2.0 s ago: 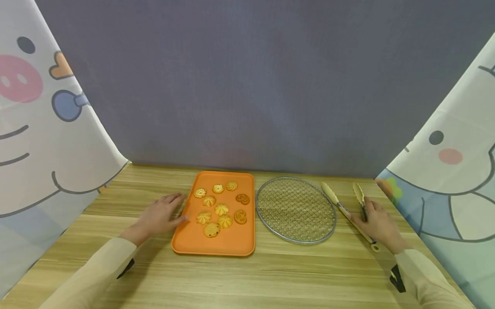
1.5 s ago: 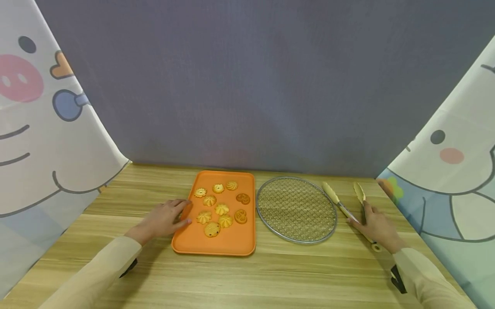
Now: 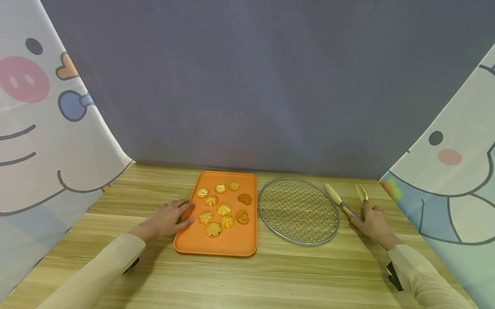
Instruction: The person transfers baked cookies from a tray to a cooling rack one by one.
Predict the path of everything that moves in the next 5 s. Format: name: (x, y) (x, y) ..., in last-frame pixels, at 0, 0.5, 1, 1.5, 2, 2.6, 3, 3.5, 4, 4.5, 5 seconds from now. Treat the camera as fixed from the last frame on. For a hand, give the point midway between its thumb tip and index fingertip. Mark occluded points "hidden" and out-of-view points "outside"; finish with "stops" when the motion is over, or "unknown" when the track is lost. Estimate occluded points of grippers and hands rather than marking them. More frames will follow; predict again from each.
metal tongs with yellow tips: (359, 213) (360, 210) (359, 203) (349, 202) (339, 201) (322, 200) (312, 199) (300, 198) (292, 198) (286, 199) (284, 199)
right hand: (363, 214) (366, 209) (366, 203) (356, 203) (345, 203) (330, 204) (316, 203) (305, 201) (296, 200) (289, 202) (286, 200)

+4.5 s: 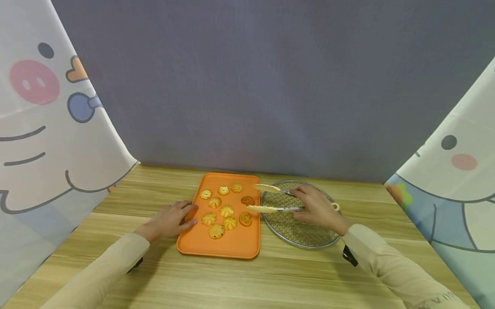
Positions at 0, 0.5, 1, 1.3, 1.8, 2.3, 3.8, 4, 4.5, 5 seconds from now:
metal tongs with yellow tips: (289, 202) (287, 201) (282, 199) (281, 199) (281, 199) (280, 199) (300, 193) (305, 193) (310, 192) (310, 193)
dark brown pretzel-shaped cookie: (247, 201) (247, 201) (247, 201) (247, 201) (247, 201) (248, 199) (266, 189) (272, 188) (277, 187) (278, 188)
right hand: (292, 204) (288, 203) (283, 202) (283, 203) (282, 203) (281, 203) (302, 196) (308, 197) (314, 198) (315, 198)

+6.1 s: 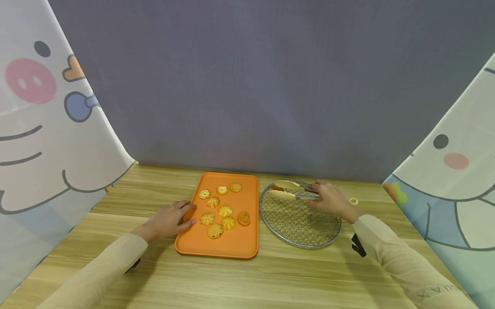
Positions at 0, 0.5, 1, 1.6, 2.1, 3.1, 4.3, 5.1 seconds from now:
metal tongs with yellow tips: (307, 192) (297, 200) (289, 206) (282, 214) (280, 216) (280, 216) (294, 205) (317, 197)
golden brown pretzel-shaped cookie: (244, 219) (244, 219) (244, 219) (244, 219) (244, 219) (244, 216) (256, 203) (284, 190)
right hand: (311, 198) (301, 204) (293, 210) (286, 218) (284, 220) (283, 220) (297, 209) (321, 202)

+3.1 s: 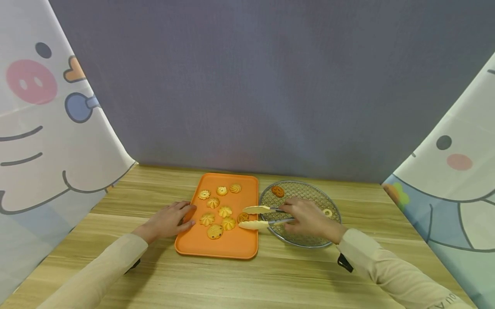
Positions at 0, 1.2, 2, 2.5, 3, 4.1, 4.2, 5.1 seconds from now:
metal tongs with yellow tips: (279, 216) (293, 206) (317, 198) (323, 197) (323, 196) (323, 197) (323, 197) (316, 197)
golden brown pretzel-shaped cookie: (244, 217) (256, 204) (283, 191) (291, 187) stops
right hand: (283, 221) (297, 210) (321, 203) (328, 200) (329, 200) (328, 201) (328, 201) (322, 200)

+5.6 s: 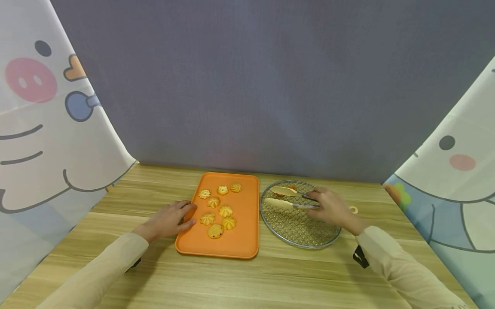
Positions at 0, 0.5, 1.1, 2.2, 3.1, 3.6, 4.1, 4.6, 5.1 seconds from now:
metal tongs with yellow tips: (305, 202) (292, 208) (275, 218) (266, 219) (266, 219) (265, 219) (264, 219) (267, 218) (275, 213)
yellow flower-shaped cookie: (229, 223) (229, 223) (229, 223) (229, 223) (229, 223) (229, 223) (229, 221) (231, 221) (239, 214)
right hand: (309, 205) (295, 212) (277, 223) (269, 223) (268, 223) (267, 223) (267, 223) (269, 221) (278, 217)

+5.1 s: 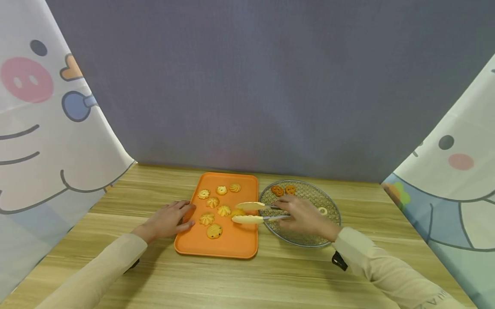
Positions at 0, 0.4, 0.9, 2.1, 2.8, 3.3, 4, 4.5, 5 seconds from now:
metal tongs with yellow tips: (274, 213) (286, 209) (301, 207) (332, 201) (338, 201) (338, 203) (338, 202) (336, 200) (322, 199)
yellow flower-shaped cookie: (238, 214) (249, 207) (264, 202) (298, 191) (306, 191) stops
right hand: (277, 217) (289, 212) (304, 210) (338, 205) (346, 206) (345, 208) (346, 208) (343, 205) (328, 204)

